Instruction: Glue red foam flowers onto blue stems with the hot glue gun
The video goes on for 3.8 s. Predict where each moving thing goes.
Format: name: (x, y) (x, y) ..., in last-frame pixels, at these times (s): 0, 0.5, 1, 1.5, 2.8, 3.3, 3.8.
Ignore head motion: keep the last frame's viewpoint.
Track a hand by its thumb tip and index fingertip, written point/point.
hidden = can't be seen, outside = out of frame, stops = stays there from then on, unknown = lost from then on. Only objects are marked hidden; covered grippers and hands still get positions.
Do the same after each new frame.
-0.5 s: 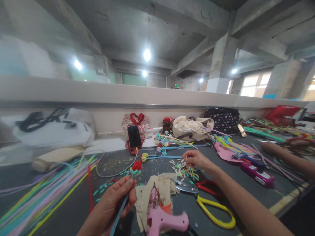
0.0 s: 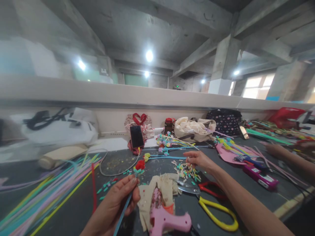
blue stem with red foam flower: (131, 193) (129, 194) (130, 193) (131, 193) (130, 200) (138, 202) (140, 208)
pink hot glue gun: (162, 217) (162, 217) (162, 217) (162, 217) (162, 217) (163, 219) (179, 197)
left hand: (141, 179)/(137, 190) (135, 177)/(133, 185) (133, 176)/(135, 181) (135, 179)/(135, 188) (135, 177)/(135, 183) (143, 183)/(141, 192) (147, 190)/(144, 196)
right hand: (187, 160)/(184, 157) (170, 167)/(169, 168) (132, 175)/(136, 172) (138, 175)/(140, 182) (144, 176)/(146, 182) (172, 210)/(168, 204) (183, 209)/(178, 203)

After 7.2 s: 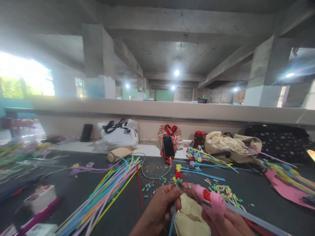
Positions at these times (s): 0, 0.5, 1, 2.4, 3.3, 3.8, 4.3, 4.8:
blue stem with red foam flower: (176, 200) (175, 200) (173, 200) (179, 214) (173, 217) (172, 197) (167, 188) (177, 175)
left hand: (181, 188)/(178, 204) (181, 188)/(178, 203) (177, 185)/(177, 194) (188, 204)/(190, 214) (187, 204)/(189, 217) (175, 183)/(177, 187) (166, 176)/(169, 179) (174, 182)/(172, 185)

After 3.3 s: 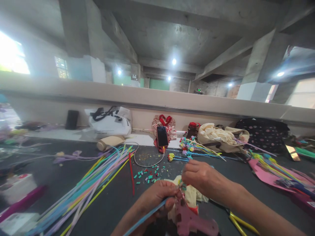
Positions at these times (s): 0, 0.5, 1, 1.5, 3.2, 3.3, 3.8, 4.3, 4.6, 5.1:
blue stem with red foam flower: (164, 202) (163, 184) (159, 176) (170, 163) hidden (159, 179) (161, 180) (163, 188) (163, 193) (165, 203)
pink hot glue gun: (188, 217) (188, 217) (188, 217) (188, 217) (188, 217) (188, 217) (188, 217) (188, 217) (188, 217) (194, 212)
left hand: (178, 190)/(180, 201) (167, 170)/(169, 174) (158, 164)/(161, 167) (166, 170)/(164, 172) unknown
right hand: (186, 179)/(188, 187) (196, 173)/(189, 167) (157, 185)/(158, 191) (170, 166)/(171, 172) (195, 188)/(194, 192) (187, 190)/(183, 193) (174, 190)/(173, 195) (164, 189)/(165, 199) (192, 202)/(191, 203) (200, 224)/(193, 215)

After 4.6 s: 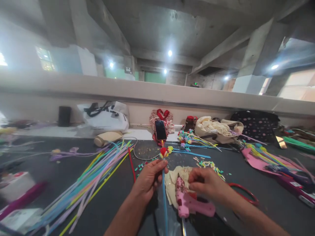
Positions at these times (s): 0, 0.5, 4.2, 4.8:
blue stem with red foam flower: (163, 182) (166, 191) (162, 174) (168, 177)
pink hot glue gun: (188, 202) (190, 196) (189, 198) (180, 197)
left hand: (168, 163)/(165, 168) (173, 175)/(171, 179) (165, 161)/(163, 163) (174, 166)/(170, 171)
right hand: (190, 188)/(189, 189) (198, 206)/(191, 199) (193, 213)/(189, 200) (206, 163)/(203, 165)

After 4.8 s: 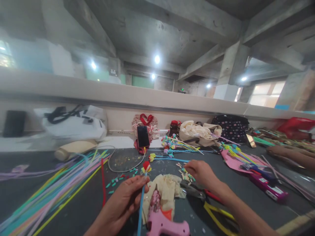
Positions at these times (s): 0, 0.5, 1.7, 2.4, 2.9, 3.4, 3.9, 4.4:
left hand: (150, 179)/(147, 186) (150, 179)/(147, 189) (147, 177)/(146, 182) (147, 176)/(145, 187) (145, 174)/(145, 182) (146, 176)/(146, 183) (150, 180)/(148, 185) (150, 179)/(148, 190)
right hand: (188, 170)/(185, 172) (178, 167)/(179, 167) (148, 176)/(149, 178) (148, 180)/(150, 183) (145, 177)/(147, 175) (157, 173)/(160, 174) (154, 182)/(154, 188) (155, 182)/(154, 189)

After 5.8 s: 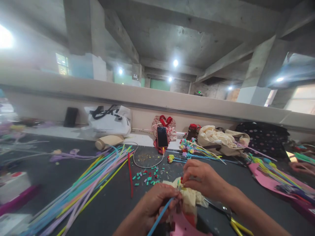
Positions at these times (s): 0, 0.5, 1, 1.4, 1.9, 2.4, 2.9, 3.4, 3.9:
blue stem with red foam flower: (168, 204) (168, 206) (168, 207) (167, 208) (166, 209) (166, 203) (169, 187) (167, 187) (164, 187)
left hand: (180, 193)/(182, 202) (180, 196)/(182, 206) (179, 198)/(181, 209) (181, 202)/(180, 210) (180, 201)/(180, 209) (181, 193)/(182, 208) (173, 179)/(174, 181) (170, 176)/(172, 180) (168, 174)/(171, 181)
right hand: (184, 184)/(185, 187) (185, 186)/(185, 190) (184, 186)/(187, 191) (184, 186)/(188, 190) (184, 184)/(184, 185) (189, 182)/(181, 181) (192, 184)/(187, 187) (215, 183)/(215, 188) (185, 183)/(181, 164)

